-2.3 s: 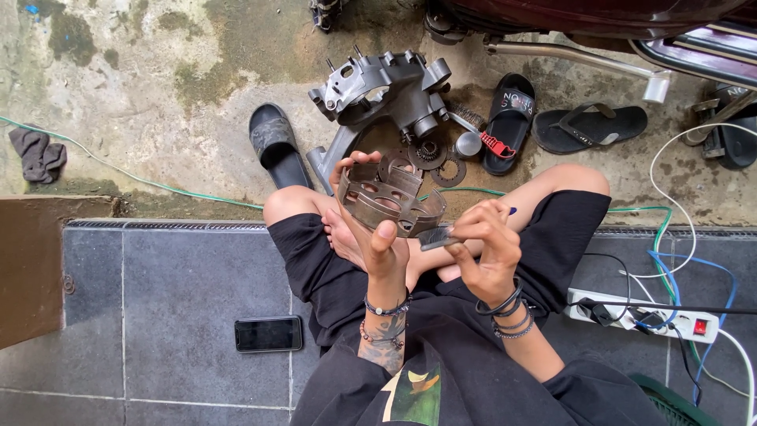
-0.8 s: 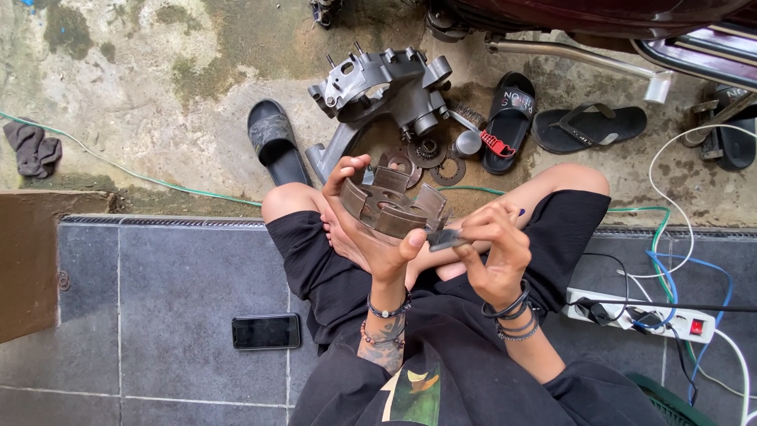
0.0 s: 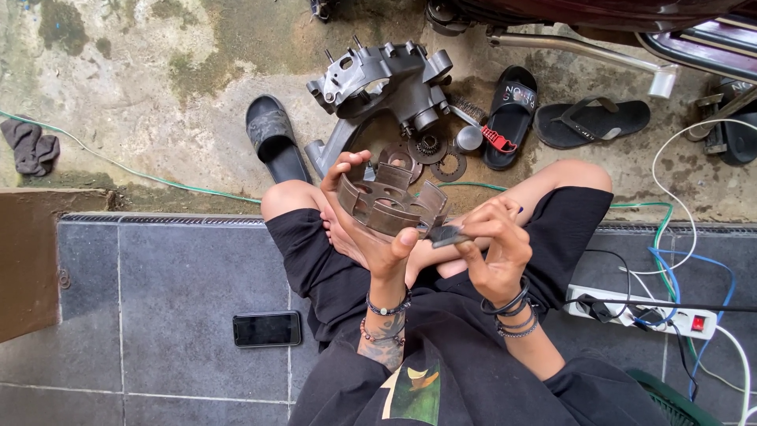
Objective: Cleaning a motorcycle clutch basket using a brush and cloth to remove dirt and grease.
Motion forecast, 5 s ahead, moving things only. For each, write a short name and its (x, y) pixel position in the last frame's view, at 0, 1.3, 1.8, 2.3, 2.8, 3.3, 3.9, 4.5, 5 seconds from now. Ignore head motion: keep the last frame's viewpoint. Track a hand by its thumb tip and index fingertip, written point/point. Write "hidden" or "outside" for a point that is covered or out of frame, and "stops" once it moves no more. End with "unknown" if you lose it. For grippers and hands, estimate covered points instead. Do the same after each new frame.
round metal clutch basket with holes: (390, 201) (392, 205) (397, 200) (405, 206) (395, 205) (402, 203) (399, 201) (399, 203) (389, 204)
left hand: (427, 234)/(354, 162) (418, 243)/(355, 163) (418, 241)/(357, 159) (440, 243)/(370, 163) (405, 246)/(353, 167) (419, 244)/(362, 162) (432, 233)/(358, 161) (437, 234)/(359, 167) (434, 234)/(349, 171)
right hand: (455, 242)/(455, 234) (454, 247)/(456, 241) (475, 235)/(465, 226) (476, 245)/(464, 237) (464, 250)/(450, 244) (483, 231)/(466, 226) (468, 236)/(447, 236) (478, 225)/(459, 229) (467, 231)/(455, 238)

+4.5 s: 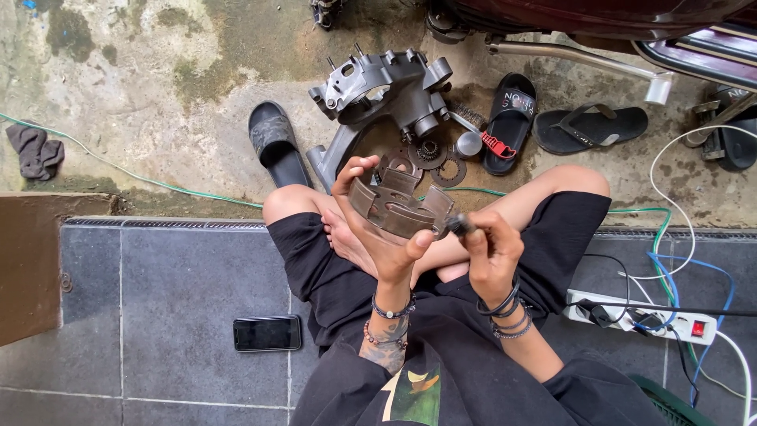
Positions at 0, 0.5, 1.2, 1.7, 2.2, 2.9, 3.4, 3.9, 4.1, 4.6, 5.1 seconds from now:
round metal clutch basket with holes: (400, 204) (390, 204) (389, 211) (391, 210) (389, 197) (396, 202) (408, 221) (417, 223) (420, 222) (401, 209) (421, 188)
small blue-handled brush: (472, 232) (465, 237) (475, 244) (473, 245) (489, 228) (463, 246) (464, 249) (477, 243) (478, 240) (486, 231) (478, 222)
left hand: (437, 234)/(360, 168) (435, 233)/(351, 172) (452, 228)/(354, 189) (453, 228)/(355, 192) (339, 210)/(362, 142) (332, 225)/(379, 128) (406, 274)/(413, 176) (418, 275)/(429, 182) (420, 276)/(432, 183) (360, 249)/(376, 154) (357, 184)/(410, 131)
right hand: (478, 225)/(459, 230) (467, 231)/(456, 239) (476, 237)/(463, 243) (467, 241)/(462, 241) (497, 232)/(491, 224) (457, 249)/(454, 240) (456, 248)/(452, 248) (462, 244)/(458, 240) (458, 237)/(457, 235) (474, 227)/(465, 223) (473, 212)/(460, 212)

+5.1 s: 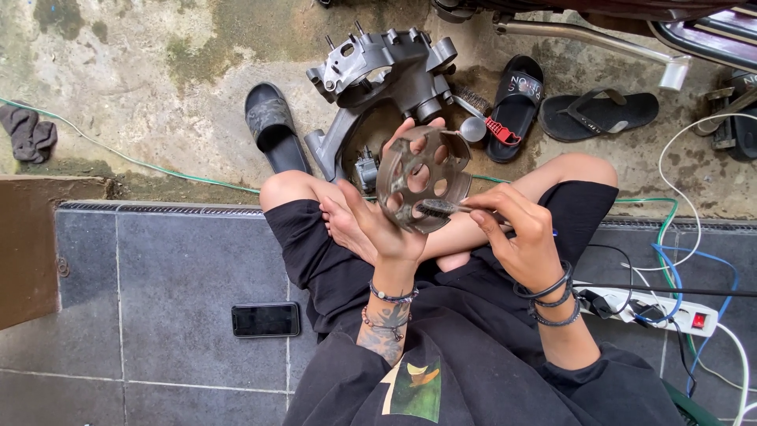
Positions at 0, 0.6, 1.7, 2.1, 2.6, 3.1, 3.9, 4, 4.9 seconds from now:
round metal clutch basket with holes: (422, 179) (428, 211) (440, 196) (441, 193) (412, 172) (435, 244) (427, 290) (423, 289) (400, 216)
small blue-handled brush: (480, 214) (491, 234) (514, 193) (508, 191) (523, 184) (497, 228) (508, 242) (501, 240) (467, 230)
left hand: (356, 174)/(411, 119) (403, 262)/(432, 187) (425, 243)/(442, 160) (434, 224)/(442, 144) (355, 176)/(387, 114) (402, 251)/(428, 163) (379, 299)/(426, 199) (373, 298)/(423, 199) (346, 201)/(398, 175)
right hand: (476, 204)/(462, 203) (468, 230)/(471, 234) (491, 180)/(491, 180) (487, 174)/(485, 176) (528, 199)/(521, 184) (488, 231)/(490, 218) (506, 252)/(512, 239) (501, 255)/(506, 239) (466, 225)/(455, 226)

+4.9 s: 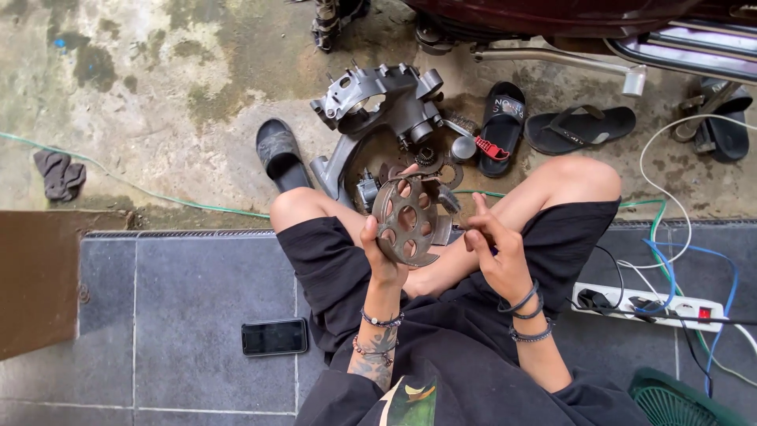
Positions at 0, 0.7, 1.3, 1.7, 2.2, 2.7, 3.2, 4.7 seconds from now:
round metal clutch basket with holes: (410, 218) (404, 212) (404, 190) (411, 194) (413, 206) (429, 198) (427, 210) (439, 231)
small blue-handled brush: (473, 231) (477, 203) (465, 203) (474, 202) (478, 203) (463, 215) (500, 199) (511, 193)
left hand: (361, 203)/(407, 182) (364, 213)/(394, 187) (361, 189)/(405, 143) (363, 191)/(415, 142) (366, 204)/(399, 178) (409, 223)/(436, 151) (401, 249)/(442, 166) (432, 276)/(469, 197)
right hand: (471, 225)/(461, 228) (485, 208)/(468, 212) (476, 204)/(457, 216) (484, 207)/(465, 218) (487, 208)/(467, 219) (473, 218)/(453, 227) (507, 206)/(485, 213) (497, 199)/(502, 209)

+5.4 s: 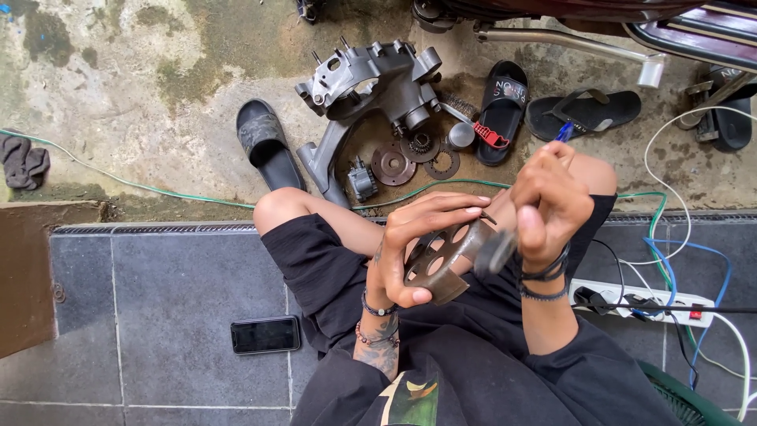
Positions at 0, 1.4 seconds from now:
round metal clutch basket with holes: (446, 254) (435, 198)
small blue-handled brush: (528, 201) (503, 212)
left hand: (430, 305)/(481, 212) (470, 235)/(424, 148)
right hand: (518, 207)/(518, 217) (483, 220)/(494, 220)

